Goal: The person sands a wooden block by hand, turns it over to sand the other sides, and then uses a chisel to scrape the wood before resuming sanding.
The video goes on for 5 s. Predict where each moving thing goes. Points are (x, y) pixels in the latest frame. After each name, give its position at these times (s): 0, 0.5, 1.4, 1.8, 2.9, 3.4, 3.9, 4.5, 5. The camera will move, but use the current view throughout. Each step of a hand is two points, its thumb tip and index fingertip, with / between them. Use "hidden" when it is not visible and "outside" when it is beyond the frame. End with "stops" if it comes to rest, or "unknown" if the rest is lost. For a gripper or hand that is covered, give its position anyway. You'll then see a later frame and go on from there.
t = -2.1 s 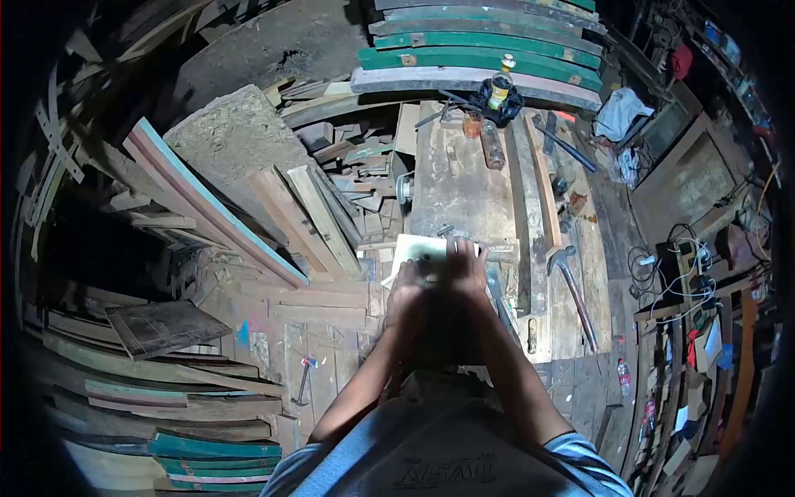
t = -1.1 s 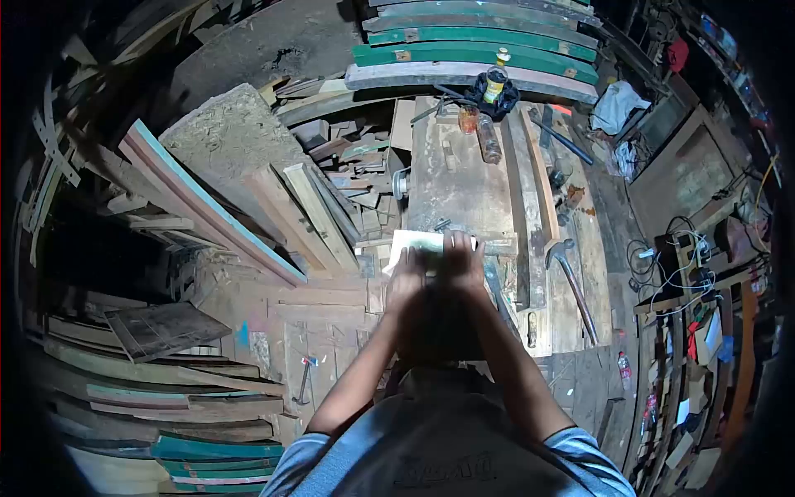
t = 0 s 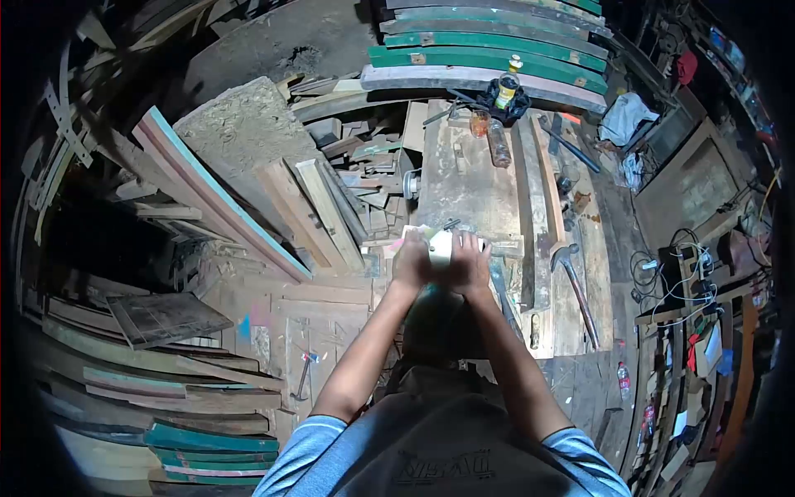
left hand: (426, 263)/(427, 242) (424, 262)/(419, 242) (425, 255)/(424, 231) (420, 249)/(419, 231) (417, 275)/(420, 251) (430, 285)/(429, 264) (430, 270)/(427, 250) (428, 264)/(427, 244) (432, 263)/(430, 240)

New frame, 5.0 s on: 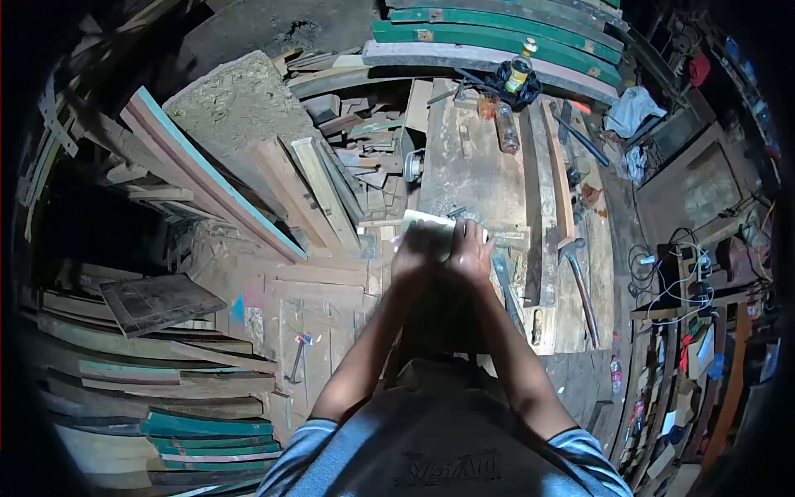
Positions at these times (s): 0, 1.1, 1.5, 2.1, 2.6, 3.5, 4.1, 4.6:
pale wooden block with a hole: (440, 235) (440, 233) (444, 236) (457, 263) (472, 277) (455, 280) (440, 266) (421, 280)
yellowish sandpaper block: hidden hidden (416, 215) (400, 248) (435, 234) hidden hidden (447, 248)
left hand: (435, 253)/(434, 228) (435, 253)/(433, 230) (429, 227)/(428, 222) (377, 243)/(397, 246) (418, 249)/(429, 246) (421, 266)/(426, 250) (434, 269)/(456, 265) (399, 245)/(427, 259)
right hand: (432, 257)/(460, 218) (431, 262)/(463, 216) (433, 267)/(465, 218) (451, 295)/(496, 255) (446, 315)/(525, 275) (432, 316)/(511, 278) (420, 321)/(465, 284) (456, 287)/(486, 235)

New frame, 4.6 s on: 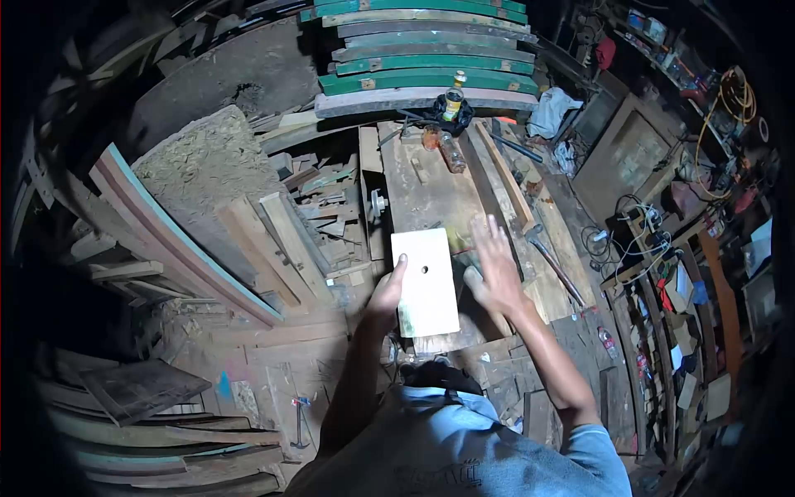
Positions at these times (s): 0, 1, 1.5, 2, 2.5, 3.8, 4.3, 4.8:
pale wooden block with a hole: (425, 282) (426, 303) (433, 297) (446, 301) (446, 300) (427, 307) (444, 293) (451, 260)
yellowish sandpaper block: (453, 236) (453, 236) (453, 236) (453, 236) (453, 236) (462, 239) (472, 277) (475, 262)
left hand: (401, 256)/(424, 265) (409, 273)/(410, 283) (416, 276)/(410, 264) (426, 249)/(415, 243) (451, 284)/(439, 243) (440, 302)/(414, 268) (444, 319)/(435, 264) (462, 288)/(441, 229)
right hand: (461, 271)/(473, 223) (434, 322)/(418, 282) (432, 278)/(438, 267) (453, 279)/(462, 271) (466, 269)/(466, 265) (462, 240)/(466, 247) (478, 281)/(476, 266) (474, 280)/(468, 259)

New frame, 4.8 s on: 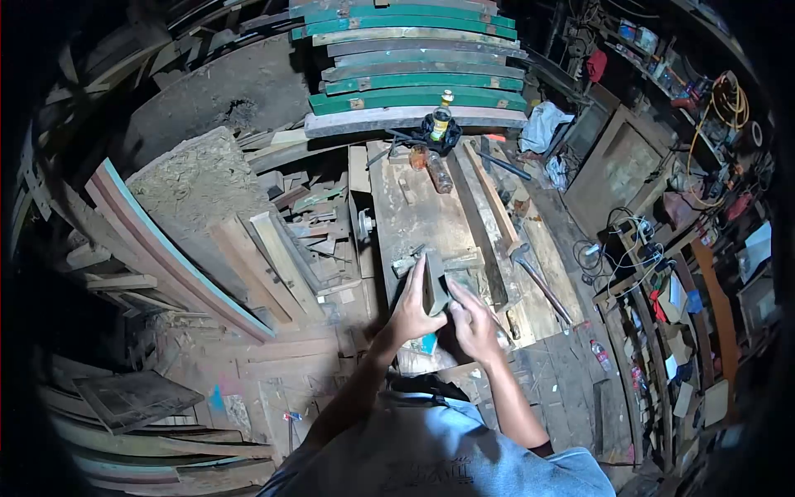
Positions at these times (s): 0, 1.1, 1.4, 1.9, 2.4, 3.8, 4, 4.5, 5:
pale wooden block with a hole: (432, 285) (411, 312) (404, 312) (434, 303) (436, 292) (420, 315) (422, 315) (419, 317) (429, 314)
yellowish sandpaper block: (451, 290) (422, 290) (416, 295) (452, 278) (459, 289) (456, 321) (459, 329) (457, 323) (464, 320)
left hand: (444, 312)/(422, 254) (423, 315)/(418, 300) (418, 315)/(417, 301) (443, 315)/(438, 284) (455, 307)/(425, 263) (443, 337)/(429, 293) (444, 333)/(430, 292) (441, 334)/(430, 294) (450, 335)/(448, 293)
right hand: (453, 305)/(448, 284) (435, 321)/(407, 308) (429, 323)/(406, 314) (455, 304)/(440, 286) (470, 299)/(461, 280) (456, 315)/(454, 311) (461, 325)/(460, 324) (456, 321)/(456, 318) (463, 316)/(465, 318)

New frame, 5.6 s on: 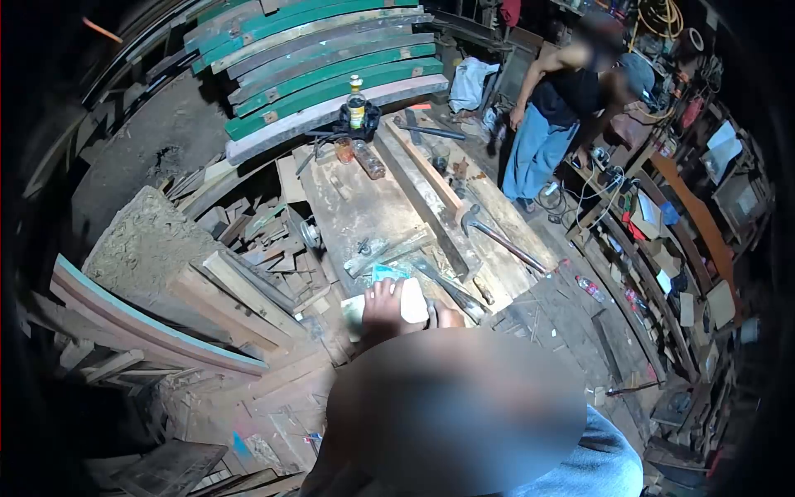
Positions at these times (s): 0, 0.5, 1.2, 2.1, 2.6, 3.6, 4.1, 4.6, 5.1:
yellowish sandpaper block: (432, 312) (427, 302) (432, 325) (423, 288) (419, 293) (425, 291) (422, 287) (432, 314) (425, 305)
left hand: (416, 322)/(402, 279) (415, 321)/(400, 279) (417, 321)/(396, 276) (415, 314)/(392, 275) stops
right hand: (429, 309)/(430, 308) (426, 297)/(427, 291) (434, 314)/(432, 311) (423, 289)/(421, 282) (417, 289)/(415, 287) (420, 322)/(413, 291) (422, 305)/(421, 306) (429, 311)/(424, 303) (418, 302)/(418, 294)

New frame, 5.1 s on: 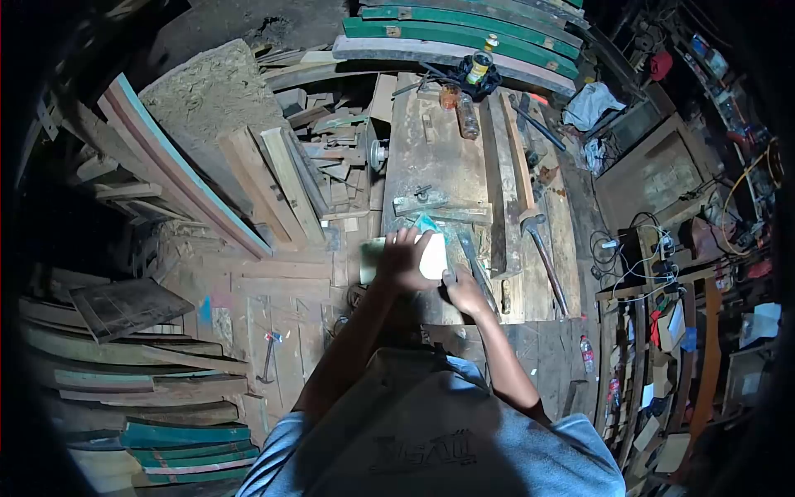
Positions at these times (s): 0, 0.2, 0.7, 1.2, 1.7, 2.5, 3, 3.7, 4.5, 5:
yellowish sandpaper block: (448, 278) (449, 293) (445, 283) (444, 297) (442, 285) (445, 289) (444, 282) (439, 265) (439, 249) (440, 239)
left hand: (439, 283)/(430, 232) (434, 279)/(429, 231) (436, 279)/(430, 232) (433, 278)/(428, 231) (432, 279)/(424, 230) (429, 288)/(423, 230) (430, 281)/(421, 229) (432, 271)/(417, 221) (432, 262)/(415, 217) (431, 259)/(414, 216)
right hand: (444, 272)/(447, 265) (447, 285)/(448, 275) (445, 275)/(446, 268) (445, 288)/(448, 277) (444, 277)/(450, 266) (446, 285)/(446, 271) (442, 271)/(444, 262) (440, 282)/(436, 254) (437, 268)/(432, 238) (437, 260)/(432, 233)

